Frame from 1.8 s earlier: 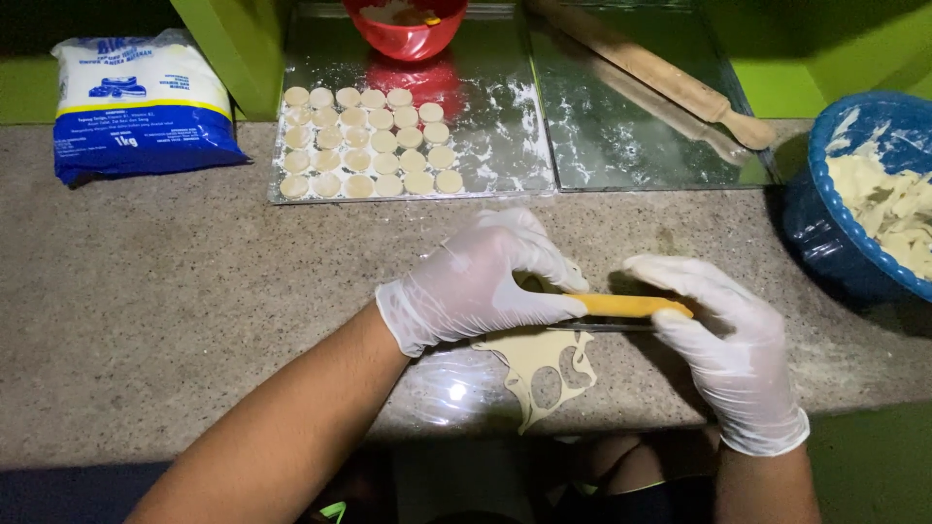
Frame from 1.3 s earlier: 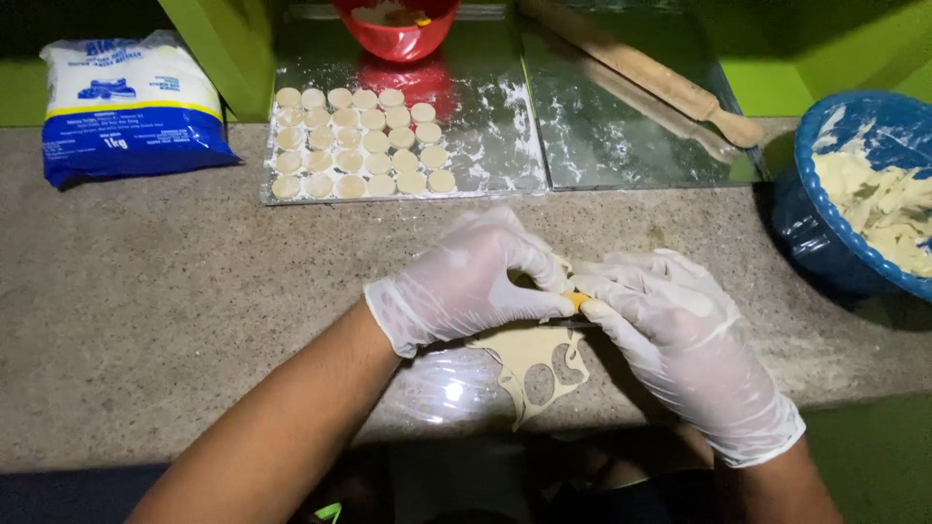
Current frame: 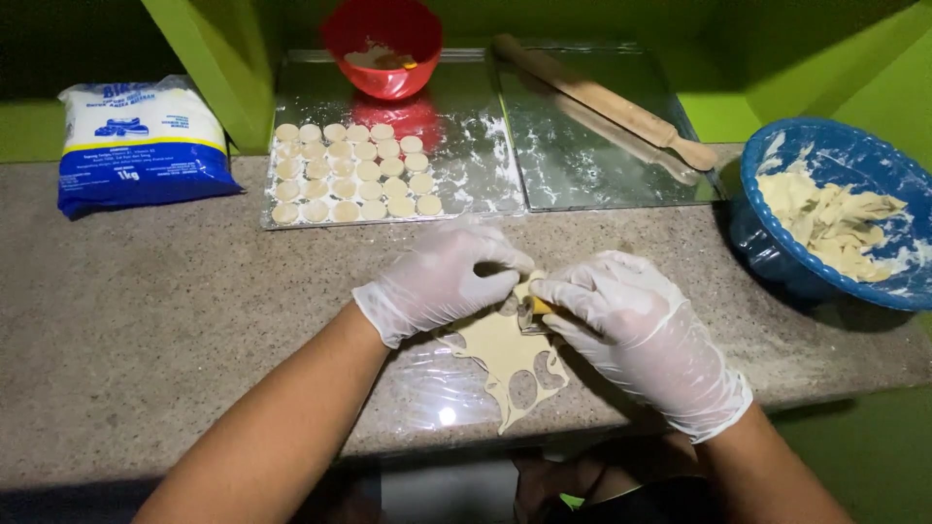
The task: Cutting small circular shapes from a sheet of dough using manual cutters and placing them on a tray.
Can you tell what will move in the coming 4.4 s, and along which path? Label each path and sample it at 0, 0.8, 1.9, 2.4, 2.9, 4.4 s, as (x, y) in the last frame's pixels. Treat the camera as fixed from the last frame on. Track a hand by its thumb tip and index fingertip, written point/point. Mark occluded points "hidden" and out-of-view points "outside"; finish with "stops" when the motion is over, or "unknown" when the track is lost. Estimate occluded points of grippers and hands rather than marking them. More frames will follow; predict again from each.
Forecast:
metal dough cutter with yellow handle: (542, 311) (575, 291) (629, 269) (656, 273) stops
dough sheet with cut-out holes: (510, 349) (527, 342) (538, 356) (530, 348) stops
left hand: (515, 273)/(533, 272) (506, 294)/(546, 282) (532, 306)/(570, 299) (561, 305)/(567, 288) (554, 312)/(560, 276) (540, 308)/(545, 297)
right hand: (540, 316)/(536, 288) (585, 296)/(580, 258) (643, 259)/(645, 232) (571, 316)/(566, 259) (550, 322)/(554, 258) (557, 314)/(561, 298)

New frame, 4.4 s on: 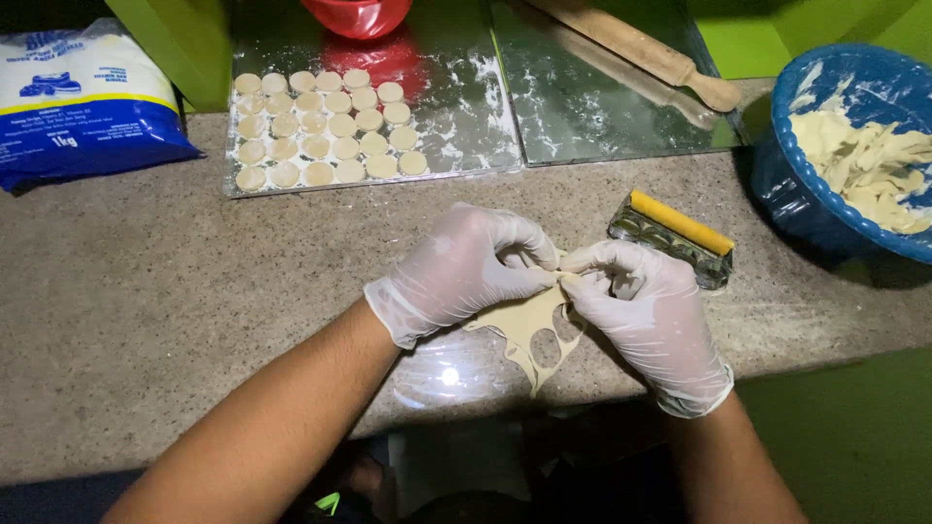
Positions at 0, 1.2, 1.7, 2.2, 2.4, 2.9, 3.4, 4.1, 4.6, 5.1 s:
small round dough disc: (561, 274) (538, 249) (538, 247) (548, 253) (553, 251) (554, 267) (576, 272) (433, 76) (398, 63) (381, 71)
left hand: (542, 280)/(548, 267) (543, 247)/(544, 211) (546, 246)/(552, 209) (557, 264)/(554, 222) (558, 268)/(558, 239) (558, 272)/(557, 258) (556, 285)/(554, 254) (539, 299)/(541, 248) (544, 291)/(515, 263) (543, 294)/(516, 265)
right hand: (561, 285)/(565, 267) (546, 293)/(548, 227) (545, 305)/(545, 224) (549, 288)/(549, 224) (551, 280)/(559, 252) (551, 282)/(553, 263) (555, 280)/(562, 273) (440, 82)/(428, 70) (402, 89)/(398, 85) (400, 74)/(386, 74)

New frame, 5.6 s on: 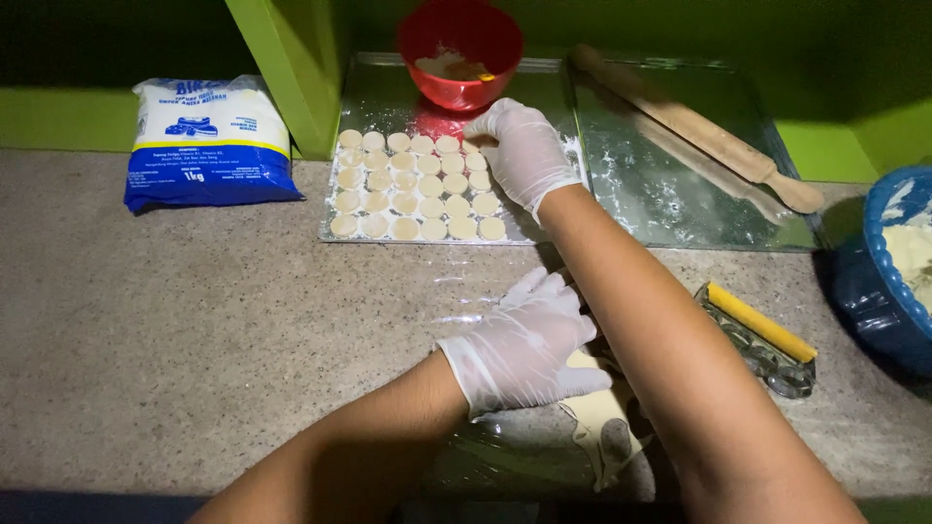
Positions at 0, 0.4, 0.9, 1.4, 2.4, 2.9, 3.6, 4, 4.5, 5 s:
dough sheet with cut-out holes: (597, 413) (597, 414) (598, 414) (596, 413) (601, 403) (596, 402) (604, 409) (614, 395) (605, 385) (628, 390)
small round dough disc: (472, 144) (474, 147) (474, 146) (473, 147) (474, 146) (493, 158) stops
left hand: (613, 387)/(582, 351) (614, 389)/(587, 352) (614, 390)/(586, 353) (617, 391)/(584, 352) (608, 381)/(598, 333) (618, 357)/(607, 328) (630, 361)/(629, 356) (613, 386)/(626, 340) (607, 352)/(606, 332) (606, 392)/(625, 367)
right hand: (483, 144)/(461, 138) (485, 151)/(466, 149) (483, 149)/(464, 146) (482, 148)/(466, 143) (474, 151)/(469, 143) (660, 332)/(640, 291) (627, 413)/(643, 348) (641, 371)/(646, 335) (673, 483)/(631, 452) (838, 330)/(840, 308)

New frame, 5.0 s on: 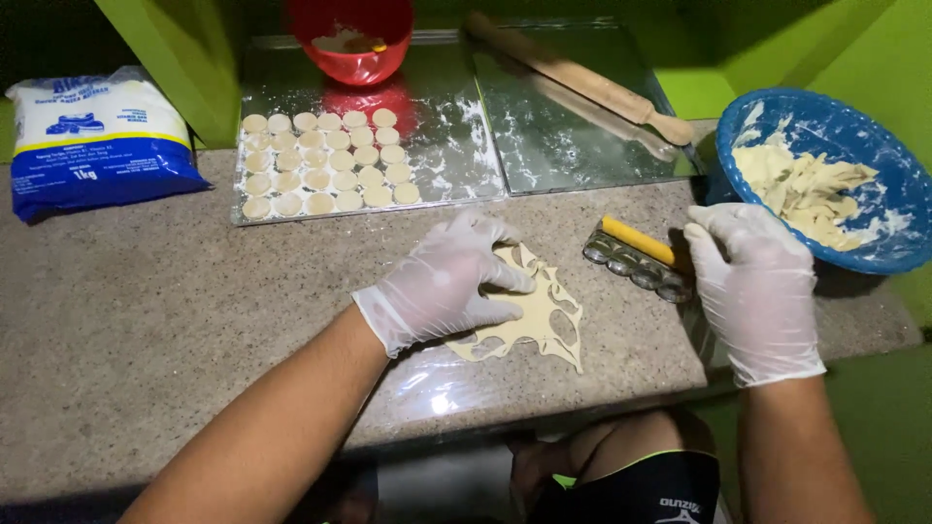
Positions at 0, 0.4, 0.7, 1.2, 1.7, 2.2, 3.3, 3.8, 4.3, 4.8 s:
metal dough cutter with yellow handle: (639, 259) (630, 257) (600, 291) (569, 294) (567, 294) (567, 294) (551, 289) (542, 295) stops
dough sheet with cut-out holes: (533, 311) (534, 312) (524, 317) (525, 327) (525, 328) (526, 327) (520, 328) (510, 323) (512, 328) (508, 321)
left hand: (514, 316)/(529, 292) (520, 313)/(533, 283) (529, 283)/(543, 253) (532, 325)/(549, 260) (535, 320)/(554, 271) (530, 321)/(553, 277) (531, 319)/(541, 291) (539, 272)/(537, 264) (533, 246)/(482, 284) (526, 256)/(529, 275)
right hand: (692, 229)/(692, 211) (655, 258)/(648, 220) (645, 295)/(618, 249) (605, 316)/(583, 270) (597, 318)/(583, 270) (602, 315)/(585, 274) (559, 304)/(546, 271) (545, 299)/(539, 273) (542, 306)/(541, 282) (547, 304)/(533, 279)

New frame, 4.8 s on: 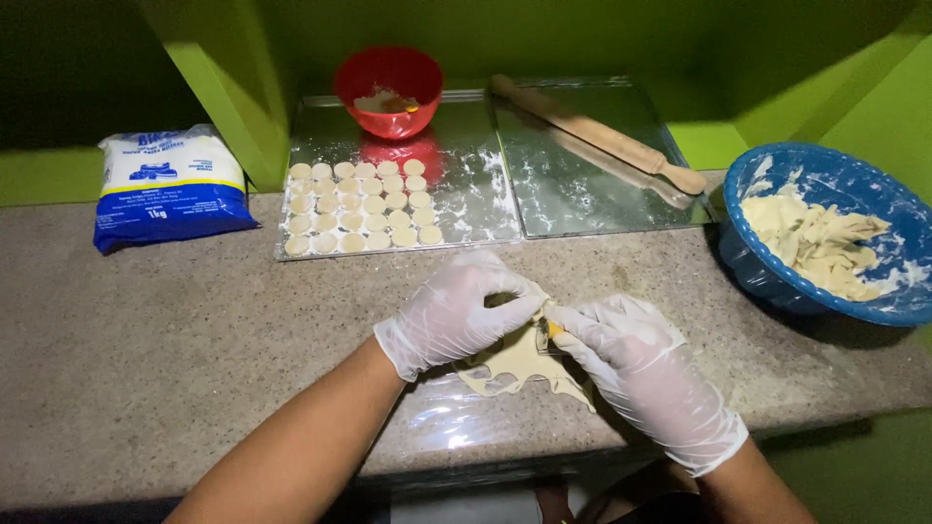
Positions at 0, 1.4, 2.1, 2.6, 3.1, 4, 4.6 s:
metal dough cutter with yellow handle: (550, 333) (610, 299) (585, 309) (612, 297) (602, 273) (625, 289) (625, 289)
dough sheet with cut-out holes: (520, 358) (549, 346) (532, 368) (520, 359) (510, 353) stops
left hand: (538, 298)/(541, 315) (536, 340)/(553, 315) (569, 358)/(551, 359) (544, 339)/(530, 345) (534, 337)/(525, 327) (538, 319)/(531, 306) (534, 310)/(532, 300)
right hand: (558, 344)/(546, 319) (623, 295)/(614, 270) (602, 299)/(587, 269) (603, 274)/(605, 257) (618, 258)/(631, 231) (534, 319)/(532, 318) (526, 320)/(529, 317)

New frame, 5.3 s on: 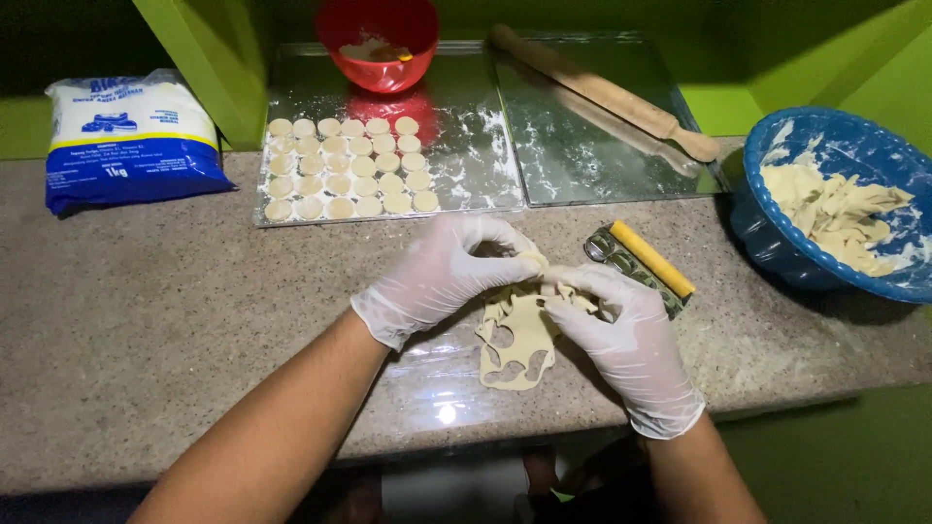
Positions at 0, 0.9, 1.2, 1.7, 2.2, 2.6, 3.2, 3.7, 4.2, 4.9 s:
small round dough disc: (532, 263) (544, 284) (548, 291) (552, 292) (555, 285) (556, 288) (554, 288) (555, 281) (557, 289) (563, 292)
left hand: (544, 267)/(543, 258) (554, 299)/(552, 243) (550, 295)/(553, 245) (550, 292)/(557, 249) (552, 288)/(556, 249) (547, 304)/(559, 261) (553, 296)/(562, 256) (558, 296)/(559, 266) (552, 300)/(548, 290) (555, 297)/(555, 285)
right hand: (535, 306)/(542, 277) (532, 308)/(546, 265) (533, 304)/(544, 273) (542, 294)/(546, 278) (543, 294)/(553, 275) (545, 289)/(553, 277) (544, 297)/(554, 291) (551, 293)/(556, 273) stops

